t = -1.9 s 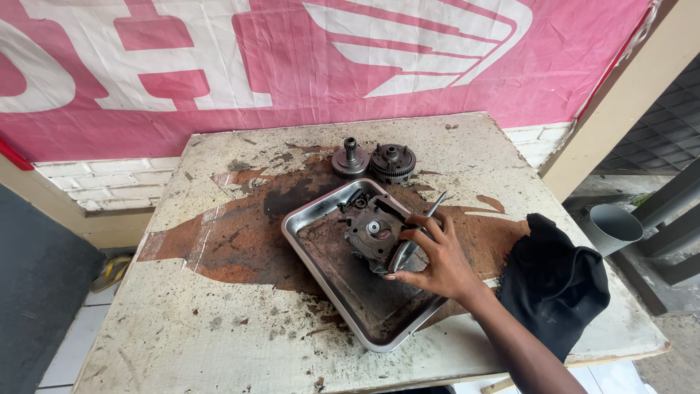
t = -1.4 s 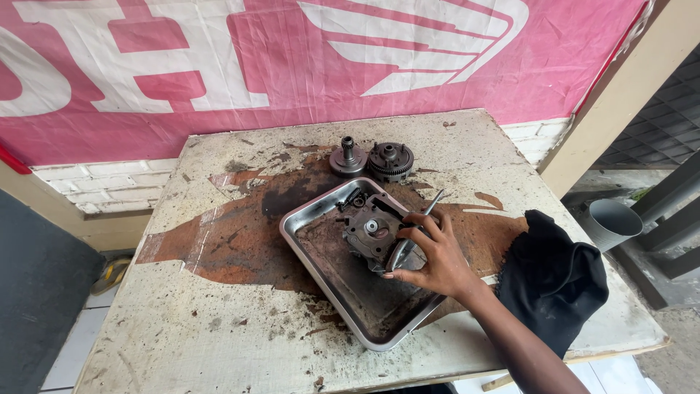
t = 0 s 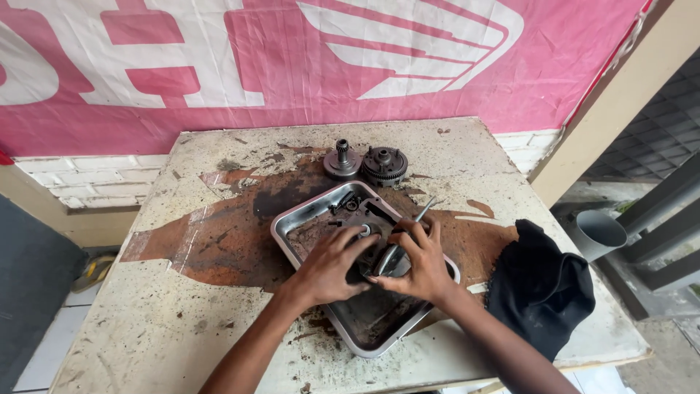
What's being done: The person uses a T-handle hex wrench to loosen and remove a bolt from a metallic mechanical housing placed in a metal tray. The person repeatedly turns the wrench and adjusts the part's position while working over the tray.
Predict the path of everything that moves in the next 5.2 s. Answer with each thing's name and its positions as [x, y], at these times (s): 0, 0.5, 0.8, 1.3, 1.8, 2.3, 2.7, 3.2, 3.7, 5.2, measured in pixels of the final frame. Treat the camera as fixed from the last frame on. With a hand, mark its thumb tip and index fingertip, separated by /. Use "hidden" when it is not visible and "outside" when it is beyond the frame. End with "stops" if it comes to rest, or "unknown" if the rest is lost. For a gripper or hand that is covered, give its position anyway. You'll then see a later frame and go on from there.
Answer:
metal T-handle wrench with round disc: [398, 243] [403, 242] [395, 248] [395, 248] [404, 244] [400, 246] [406, 238] [413, 231] [407, 234] [396, 248]
left hand: [367, 286]/[375, 239] [375, 273]/[380, 234] [369, 274]/[380, 236] [370, 270]/[378, 232] [358, 263]/[377, 233] [355, 257]/[375, 234] [355, 254]/[375, 233] [359, 264]/[377, 234] [364, 268]/[377, 232] [371, 274]/[380, 233]
right hand: [369, 282]/[389, 245] [375, 274]/[393, 239] [370, 294]/[382, 252] [371, 292]/[383, 251] [378, 287]/[388, 245] [377, 290]/[387, 249] [379, 274]/[394, 235] [382, 269]/[395, 232] [382, 263]/[398, 229] [371, 288]/[384, 247]

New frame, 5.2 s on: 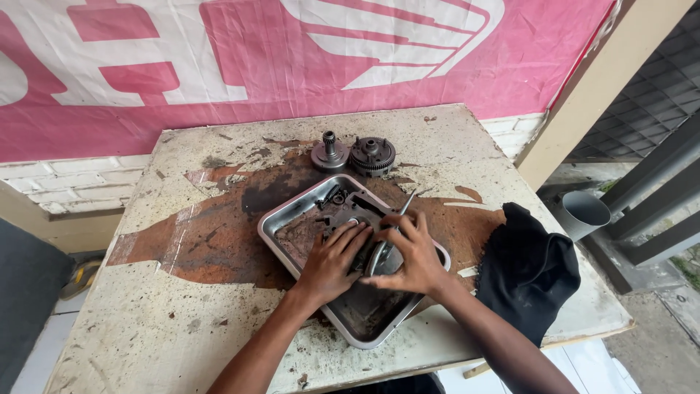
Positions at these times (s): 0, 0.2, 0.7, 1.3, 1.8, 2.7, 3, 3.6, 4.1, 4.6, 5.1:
metal T-handle wrench with round disc: [386, 239] [401, 221] [398, 224] [398, 224] [398, 222] [386, 238] [397, 228] [393, 233] [389, 235] stops
right hand: [362, 280]/[375, 238] [374, 256]/[391, 219] [370, 262]/[387, 224] [372, 265]/[387, 226] [373, 258]/[388, 220] [363, 286]/[374, 243] [371, 269]/[385, 229] [371, 275]/[380, 233] [367, 280]/[377, 237] stops

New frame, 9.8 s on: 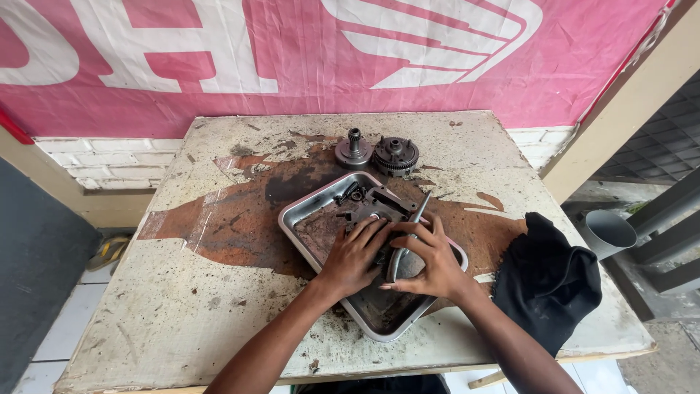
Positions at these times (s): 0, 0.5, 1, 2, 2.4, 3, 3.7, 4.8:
metal T-handle wrench with round disc: [404, 242] [411, 234] [419, 223] [418, 221] [407, 232] [410, 233] [410, 233] [403, 238]
right hand: [381, 286]/[392, 246] [386, 279]/[396, 238] [391, 262]/[406, 225] [393, 256]/[408, 223] [383, 279]/[394, 238] [387, 280]/[396, 239] [385, 277]/[398, 238] [377, 280]/[391, 240]

